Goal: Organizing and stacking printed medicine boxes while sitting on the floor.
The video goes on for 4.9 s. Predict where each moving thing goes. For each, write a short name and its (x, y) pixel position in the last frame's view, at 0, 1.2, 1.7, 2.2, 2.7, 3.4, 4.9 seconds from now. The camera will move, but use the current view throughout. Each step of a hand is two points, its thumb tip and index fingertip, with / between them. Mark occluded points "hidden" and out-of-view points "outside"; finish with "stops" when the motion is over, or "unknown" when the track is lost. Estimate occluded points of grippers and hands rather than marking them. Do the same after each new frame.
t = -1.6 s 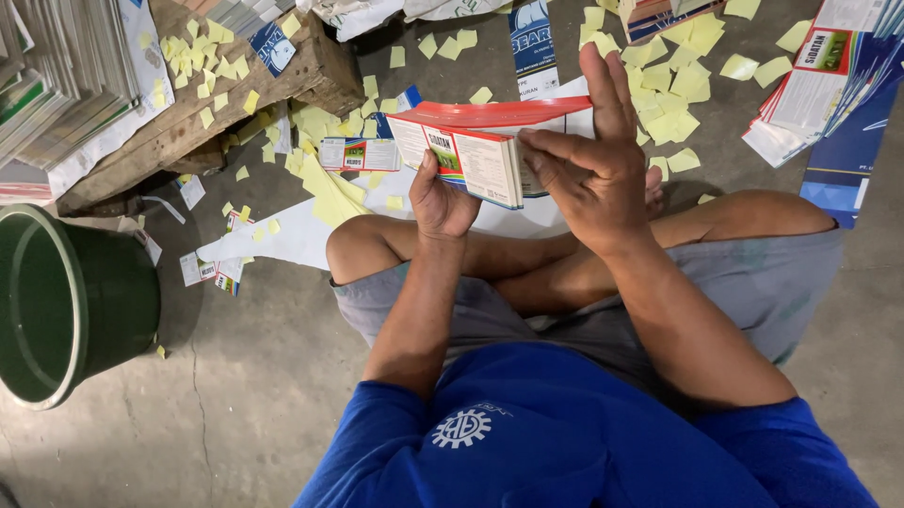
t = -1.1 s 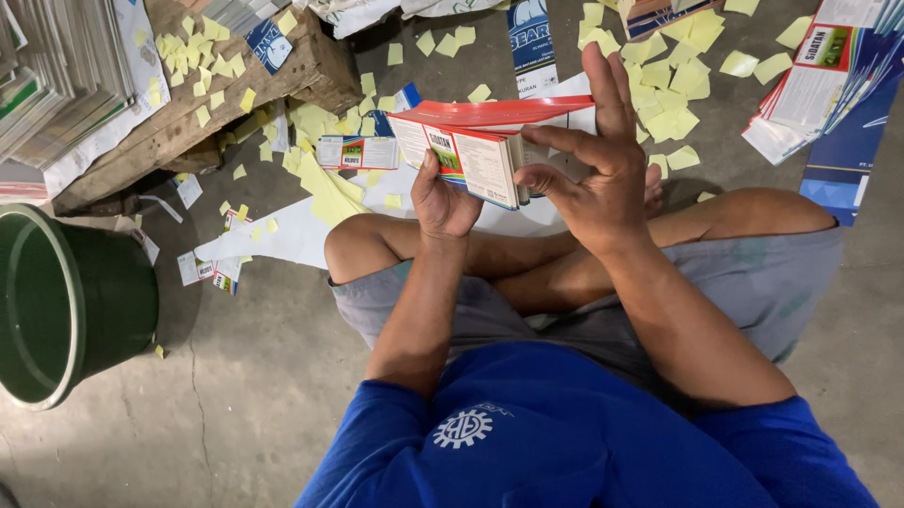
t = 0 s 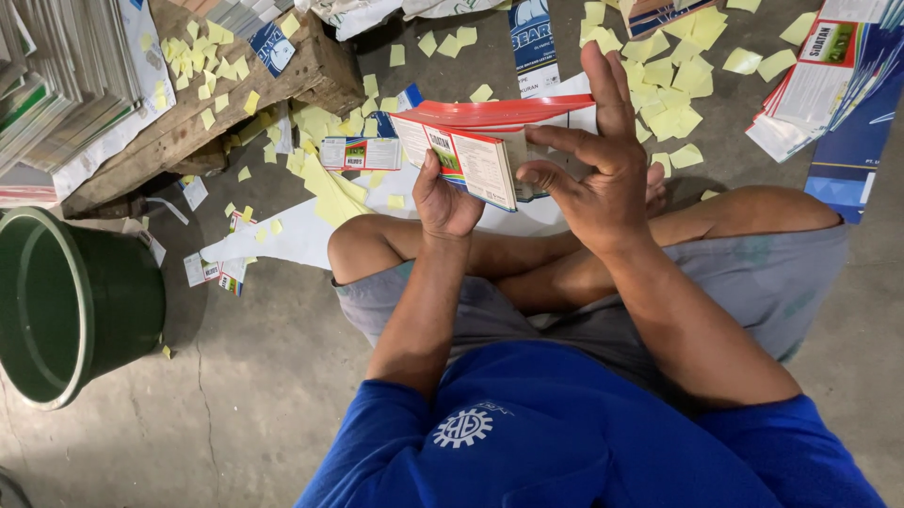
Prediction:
right hand: (516, 178)/(528, 140) (513, 186)/(526, 139) (512, 187)/(526, 139) (510, 187)/(526, 141) (507, 187)/(526, 144) (501, 203)/(515, 155) (506, 203)/(514, 153)

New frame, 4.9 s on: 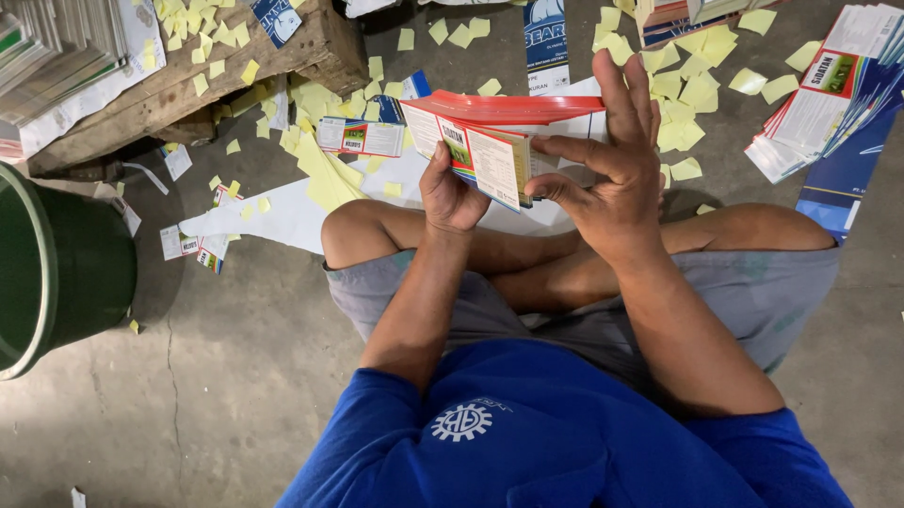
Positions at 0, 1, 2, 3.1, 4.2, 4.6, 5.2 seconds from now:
stack of red-edged printed labels: (483, 141) (538, 112) (542, 84) (634, 114) (608, 120) stops
long yellow paper strip: hidden hidden hidden (364, 179) (516, 105) (539, 109) (515, 103)
left hand: (437, 147)/(461, 120) (458, 121)/(476, 109) (502, 103)/(478, 77) (368, 183)/(352, 186) (529, 143)/(532, 156) (532, 165)/(535, 170) (533, 159)/(534, 165)
right hand: (524, 196)/(536, 148) (585, 119)/(624, 65) (597, 81)/(596, 52) (696, 101)/(701, 100) (548, 159)/(552, 162) (545, 157)/(560, 146) (536, 161)/(534, 145)

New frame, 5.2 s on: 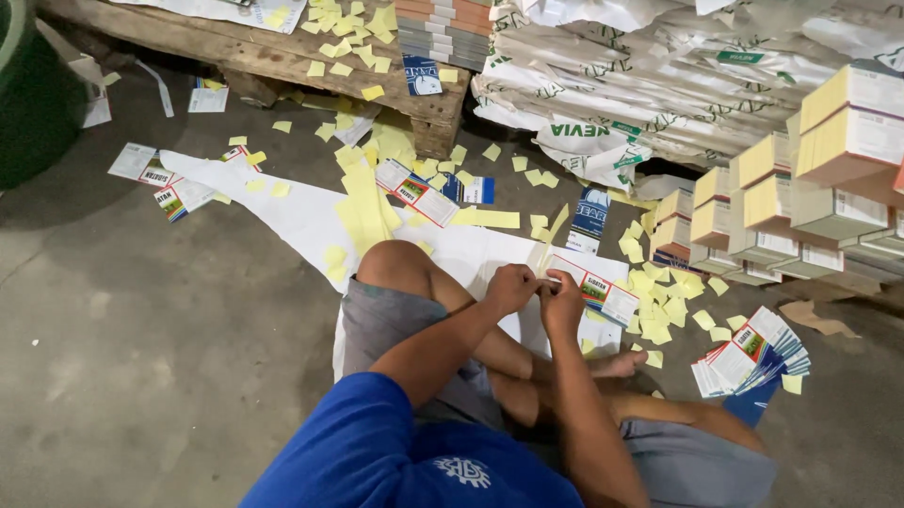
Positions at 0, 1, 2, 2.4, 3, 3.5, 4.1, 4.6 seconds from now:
stack of red-edged printed labels: (593, 289) (593, 289) (593, 289) (593, 289) (593, 289) (593, 289) (586, 281) (576, 255)
long yellow paper strip: (551, 237) (553, 231) (542, 254) (548, 258) (550, 247) (537, 243) (540, 240) (549, 233)
left hand: (538, 281)/(532, 284) (536, 278)/(533, 280) (532, 278)/(531, 276) (536, 276)/(535, 276) (540, 267)/(537, 277) (526, 268)/(524, 276) (519, 277)/(514, 272) (532, 277)/(526, 277)
right hand: (543, 284)/(548, 272) (543, 280)/(559, 264) (543, 280)/(552, 268) (552, 279)/(554, 271) (550, 276)/(550, 272) (659, 277)/(653, 282) (583, 299)/(598, 266) (570, 274)/(592, 257)

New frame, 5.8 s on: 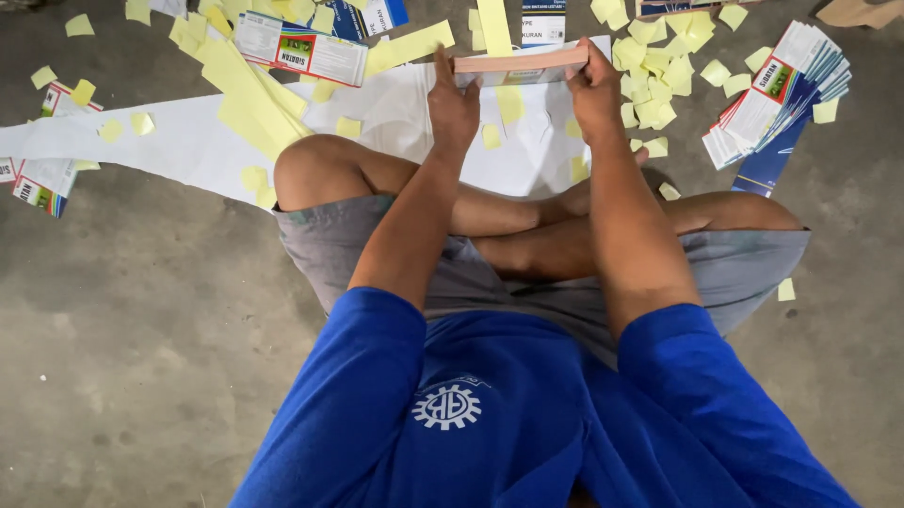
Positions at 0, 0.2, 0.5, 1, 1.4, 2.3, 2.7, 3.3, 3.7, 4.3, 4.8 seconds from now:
stack of red-edged printed labels: (520, 65) (520, 65) (511, 70) (507, 64) (509, 60) (514, 70) (509, 71) (510, 67) (509, 67) (501, 67) (498, 65)
left hand: (475, 84)/(441, 41) (465, 83)/(446, 49) (453, 76)/(437, 45) (453, 77)/(429, 44) (450, 78)/(434, 48) (449, 76)/(442, 54) (447, 73)/(443, 77) (447, 70)/(438, 79) (447, 70)/(438, 76) (482, 94)/(484, 83) (478, 100)/(486, 84)
right hand: (567, 72)/(579, 38) (573, 72)/(579, 41) (568, 83)/(563, 59) (559, 75)/(569, 45) (565, 71)/(568, 48) (575, 68)/(575, 59) (567, 64)/(564, 69) (564, 64)/(566, 67) (563, 63)/(566, 70) (567, 35)/(573, 44) (501, 27)/(514, 22)

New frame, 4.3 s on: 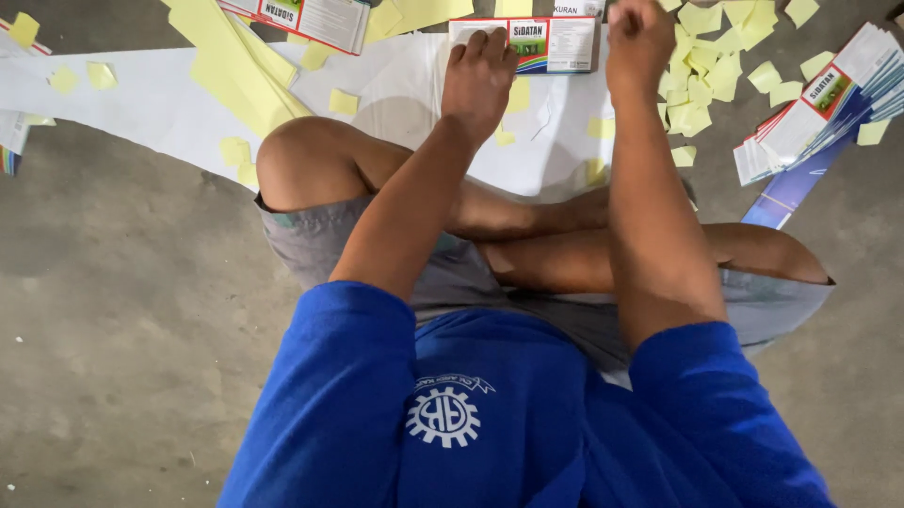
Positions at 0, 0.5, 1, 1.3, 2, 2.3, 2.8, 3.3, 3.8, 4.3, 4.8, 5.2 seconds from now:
stack of red-edged printed labels: (525, 45) (524, 47) (520, 43) (523, 52) (533, 50) (523, 48) (518, 51) (534, 53) (515, 57) outside hidden hidden
long yellow paper strip: (516, 8) outside (517, 43) (522, 57) (527, 85) (522, 51) (519, 55) (526, 58) (508, 61) outside hidden hidden
left hand: (501, 68)/(504, 56) (496, 75)/(507, 58) (506, 76)/(501, 61) (509, 76)/(502, 61) (484, 78)/(505, 56) (477, 82)/(505, 59) (475, 82)/(503, 64) (482, 92)/(515, 69) (470, 38)/(436, 32) outside outside outside
right hand: (606, 4)/(612, 15) outside (535, 58)/(530, 55) (540, 64)/(530, 60) (534, 109)/(537, 95) (522, 44)/(535, 31) (520, 41)/(532, 36) (524, 14)/outside (534, 102)/(546, 0) (495, 50)/outside (555, 129)/(605, 66) (546, 151)/(585, 89)

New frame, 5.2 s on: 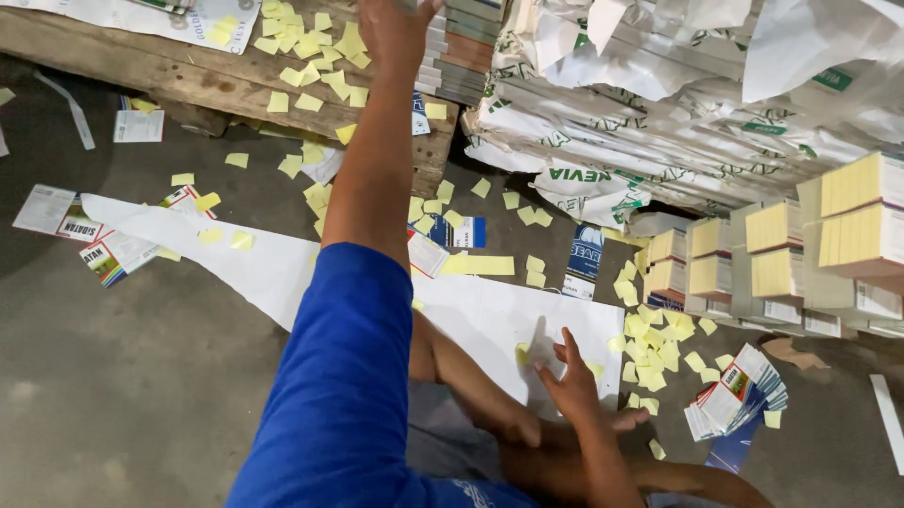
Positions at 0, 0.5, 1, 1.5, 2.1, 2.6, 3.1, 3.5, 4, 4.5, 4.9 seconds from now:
thin bundle of printed labels: hidden hidden outside outside (886, 393) (699, 340) (673, 361) (559, 351) (397, 246) (388, 189) (405, 186)
left hand: (436, 5)/outside (462, 17)/outside (560, 405)/(563, 367) (551, 362)/(540, 344) (655, 390)/(667, 366) (746, 408)/(735, 328) (726, 411)/(703, 341) (563, 376)/(554, 353) (386, 255)/(380, 242) (384, 183)/(379, 187) (397, 185)/(380, 186)
right hand: (538, 368)/(569, 328) (546, 363)/(557, 342) (713, 368)/(714, 369) outside (822, 448)/(808, 432) (688, 416)/(664, 400) (690, 405)/(644, 384) (574, 396)/(560, 380) (541, 374)/(533, 362) (525, 365)/(520, 359) (540, 372)/(540, 361)

